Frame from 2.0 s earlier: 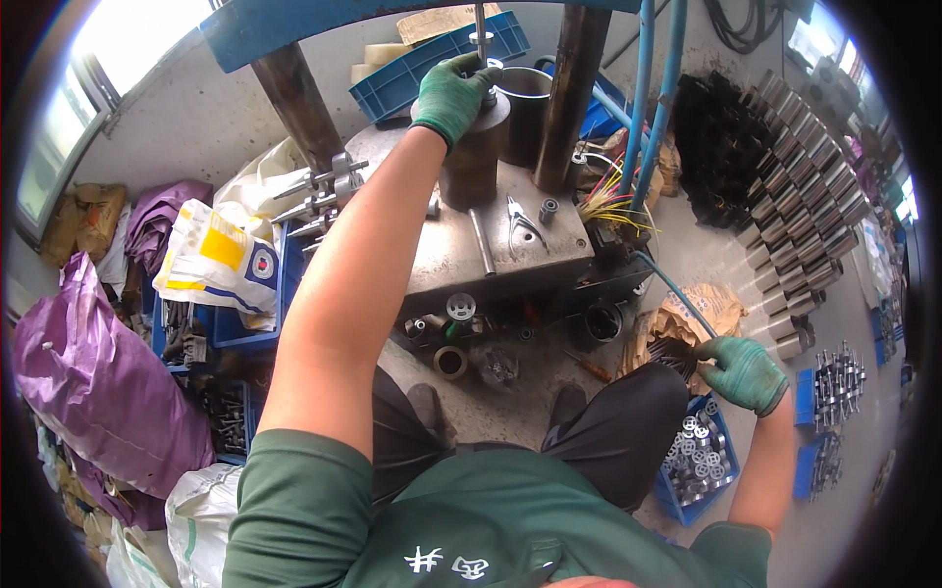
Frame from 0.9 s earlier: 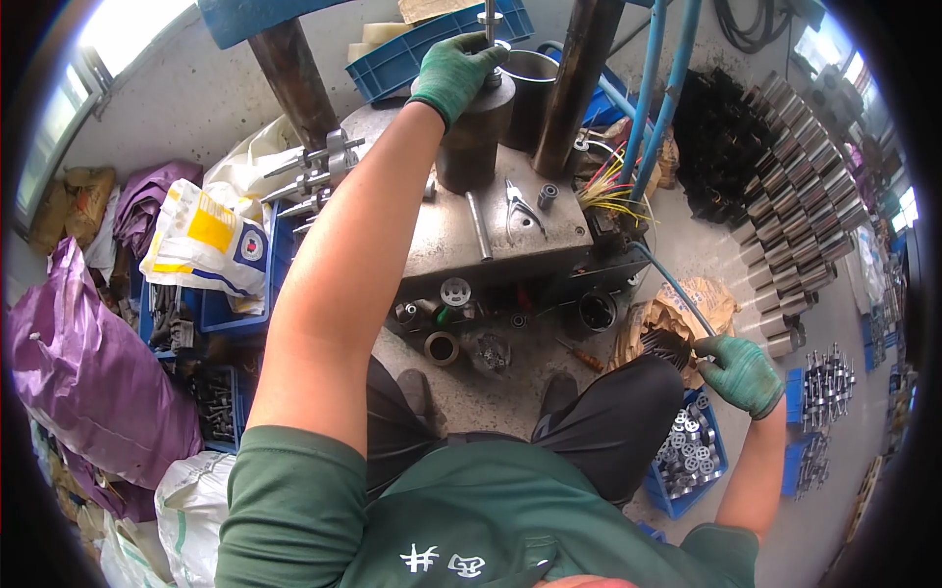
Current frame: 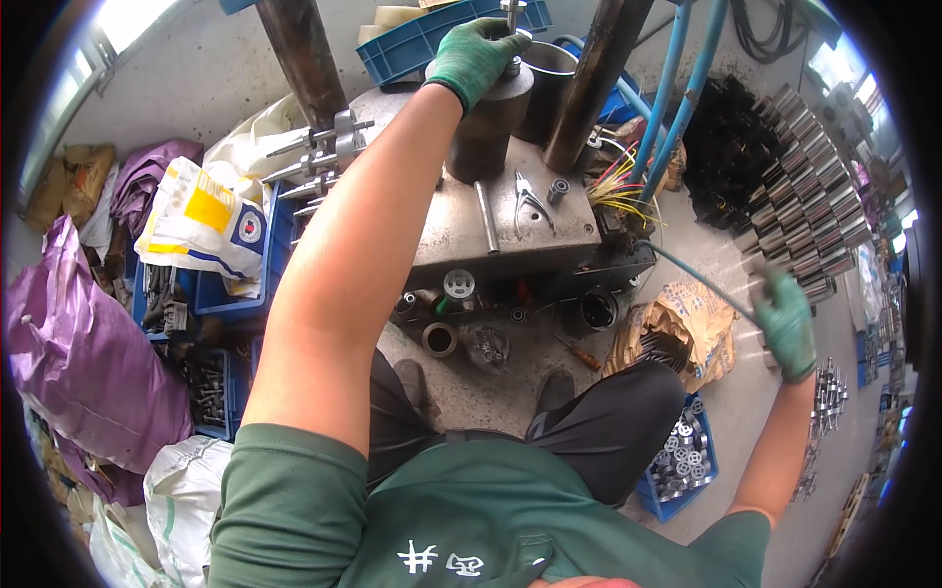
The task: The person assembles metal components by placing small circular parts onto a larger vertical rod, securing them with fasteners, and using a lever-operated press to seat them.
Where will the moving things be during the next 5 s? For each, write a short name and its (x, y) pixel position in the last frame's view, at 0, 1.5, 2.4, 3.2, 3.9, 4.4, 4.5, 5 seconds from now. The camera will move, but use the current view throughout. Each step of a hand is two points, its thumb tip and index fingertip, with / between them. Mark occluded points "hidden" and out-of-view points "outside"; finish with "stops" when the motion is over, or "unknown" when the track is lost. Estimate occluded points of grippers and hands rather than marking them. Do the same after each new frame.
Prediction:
blue press lever with ball knob: (709, 285) (688, 291) (730, 228) (722, 301) stops
steel shaft with round rotor: (512, 35) (512, 35) (517, 39) (558, 314) (653, 355) (647, 497) (619, 541) (630, 568)
left hand: (533, 41)/(520, 34) (536, 45)/(517, 35) (537, 54)/(514, 23) (548, 318)/(583, 289) (488, 288)/(512, 268) (485, 324)/(512, 314) stops
right hand: (758, 294)/(756, 268) (725, 353)/(716, 334) (792, 146)/(796, 137) (641, 350)/(659, 309) (688, 343)/(656, 330) (659, 500)/(652, 493) (640, 541)/(636, 534) (641, 559)/(641, 558)

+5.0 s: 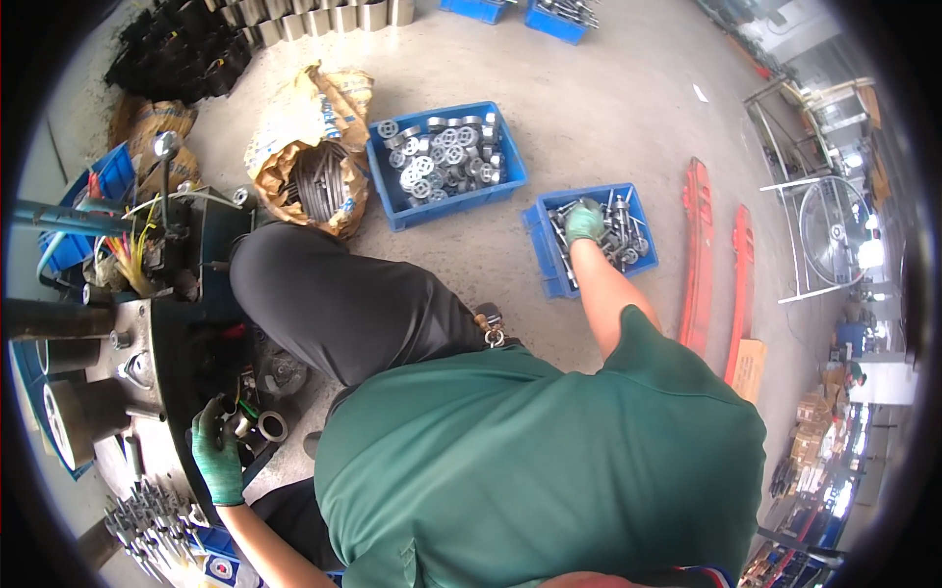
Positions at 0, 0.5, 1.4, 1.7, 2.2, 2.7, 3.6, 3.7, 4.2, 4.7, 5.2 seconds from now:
steel shaft with round rotor: hidden hidden (135, 511) (144, 501) (150, 421) (149, 427) (152, 408) (152, 411) (152, 442) hidden hidden
small ring bearing: hidden hidden hidden (93, 452) (107, 392) (67, 395) (48, 412) (48, 412) (48, 412) (48, 412) hidden
left hand: (229, 425)/(217, 399) (161, 491)/(141, 492) (128, 496)/(120, 502) (153, 497)/(135, 492) (147, 414)/(141, 410) (151, 427)/(135, 420) (163, 411)/(153, 408) (164, 413)/(151, 411) (162, 430)/(143, 436) unknown
right hand: (577, 204)/(578, 202) (200, 280)/(179, 293) (227, 344)/(221, 338) (206, 333)/(195, 332) (130, 317)/(118, 311) (80, 341)/(73, 333) (55, 385)/(46, 374) (75, 383)/(68, 371) (171, 362)/(165, 353) (162, 370)/(158, 361) (176, 376)/(171, 368)

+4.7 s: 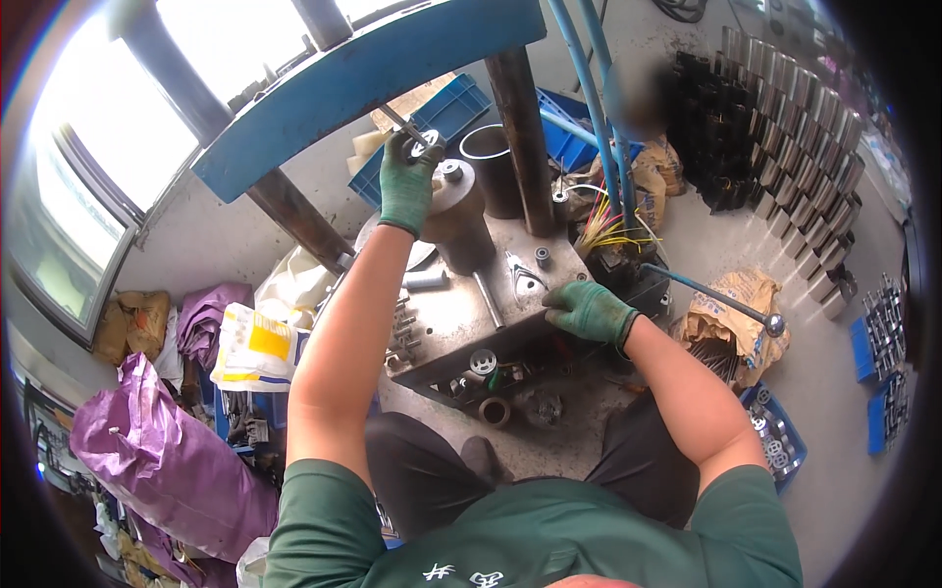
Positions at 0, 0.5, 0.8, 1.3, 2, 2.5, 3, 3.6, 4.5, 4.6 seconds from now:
blue press lever with ball knob: (709, 293) (709, 293) (709, 293) (687, 290) (681, 297) (684, 308) (685, 304) (685, 306) (702, 237) (702, 245)
steel shaft with round rotor: (422, 144) (440, 146) (445, 144) stops
left hand: (439, 145)/(420, 129) (452, 150)/(439, 129) (462, 145)/(443, 124) (470, 144)/(453, 124) (473, 146)/(449, 122) (471, 144)/(446, 123) (469, 143)/(450, 123) (469, 145)/(450, 124) (464, 140)/(457, 134) (466, 140)/(459, 134)
right hand: (550, 317)/(547, 304) (552, 336)/(548, 321) (574, 339)/(568, 319) (727, 344)/(722, 314) (726, 350)/(719, 329) (728, 387)/(724, 375) (727, 369)/(721, 353) (725, 377)/(717, 361) (742, 170)/(737, 151) (747, 189)/(740, 169)

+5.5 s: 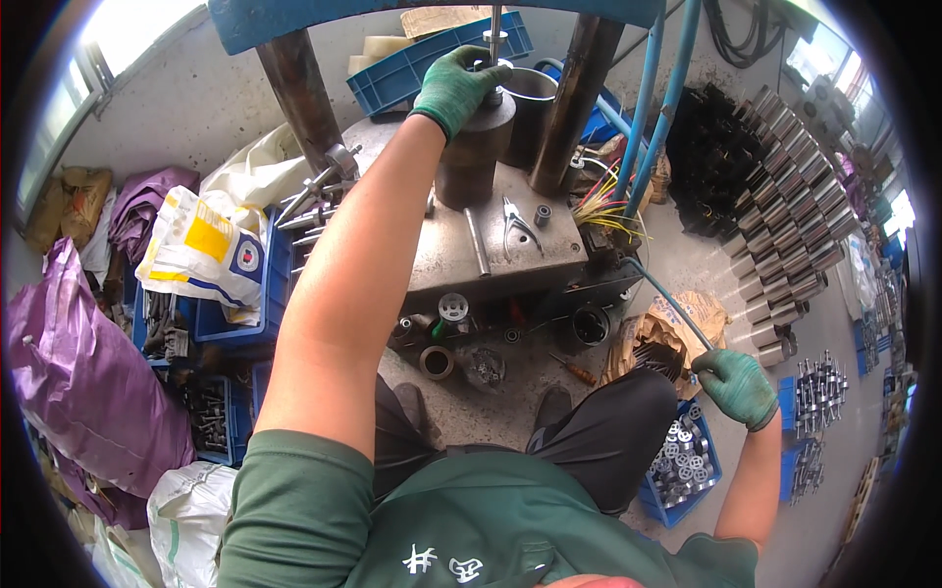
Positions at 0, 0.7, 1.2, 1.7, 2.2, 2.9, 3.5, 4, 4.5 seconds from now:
blue press lever with ball knob: (676, 307) (676, 310) (675, 307) (703, 266) (707, 234) (699, 294) stops
steel shaft with round rotor: (495, 65) (494, 67) (493, 68) (493, 66) (491, 69) (539, 314) (541, 366) (704, 426) (634, 572)
left hand: (514, 72)/(497, 64) (513, 73)/(499, 64) (511, 73)/(498, 66) (516, 73)/(498, 66) (512, 85)/(493, 53) (538, 342)/(553, 297) (497, 317)/(523, 285) (477, 341)/(505, 324) (477, 356)/(504, 345)
right hand: (703, 377)/(698, 369) (702, 382)/(697, 377) (703, 381)/(696, 375) (760, 227)/(761, 212) (753, 158)/(758, 146) (683, 335)/(692, 301) (560, 338)/(542, 348) (726, 428)/(709, 419) (646, 587)/(645, 584)

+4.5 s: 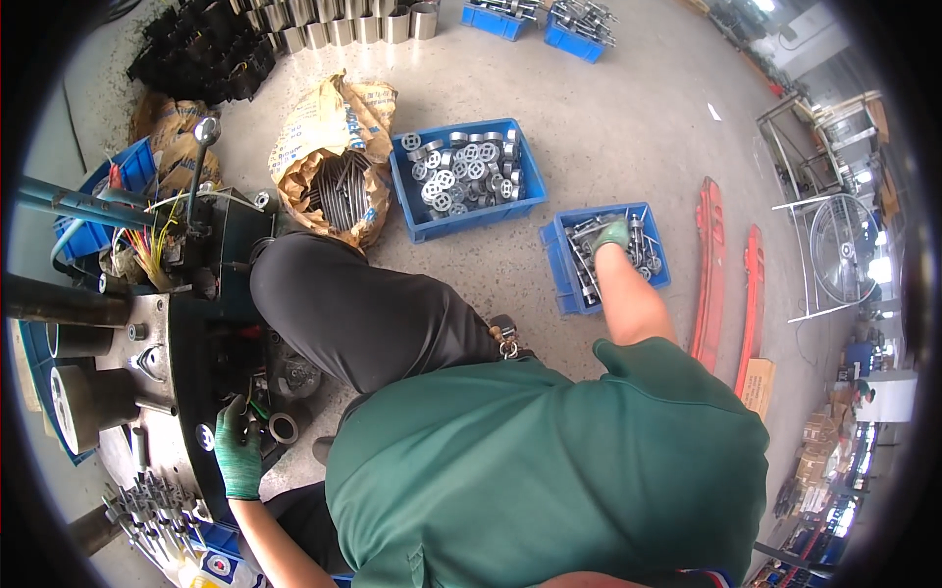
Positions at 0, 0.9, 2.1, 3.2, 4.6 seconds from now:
steel shaft with round rotor: (127, 518) (127, 518) (152, 458) (164, 414) (181, 419)
small ring bearing: hidden hidden (113, 431) (131, 366) (57, 395)
left hand: (260, 418)/(250, 390) (161, 508)/(154, 505) (149, 473)/(130, 463) (162, 426)/(149, 419) (189, 421)/(173, 423)
right hand: (626, 221)/(621, 220) (210, 322)/(203, 313) (224, 334)/(213, 329) (146, 311)/(139, 303) (166, 364)/(159, 354)

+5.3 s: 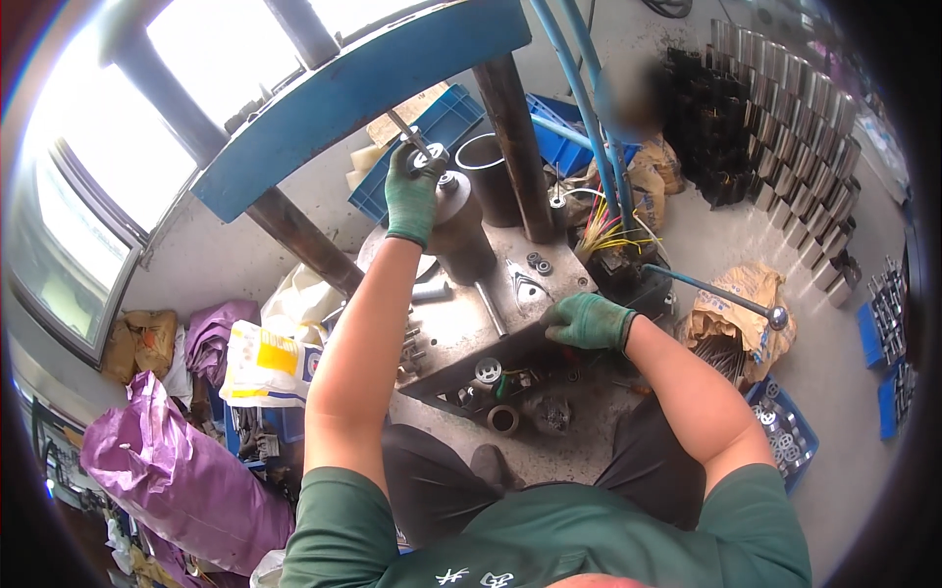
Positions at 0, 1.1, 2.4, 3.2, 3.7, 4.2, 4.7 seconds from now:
blue press lever with ball knob: (712, 290) (704, 284) (697, 300) (697, 304) (702, 231) (698, 303) (699, 303)
left hand: (441, 163)/(421, 143) (452, 157)/(431, 139) (456, 155)/(437, 138) (452, 155)/(439, 143) (454, 155)/(451, 151) stops
right hand: (552, 336)/(548, 324) (721, 321)/(713, 293) (727, 362)/(721, 347) (728, 366)/(722, 348) (725, 131)/(722, 110) (739, 358)/(731, 341) (737, 361)/(729, 351)

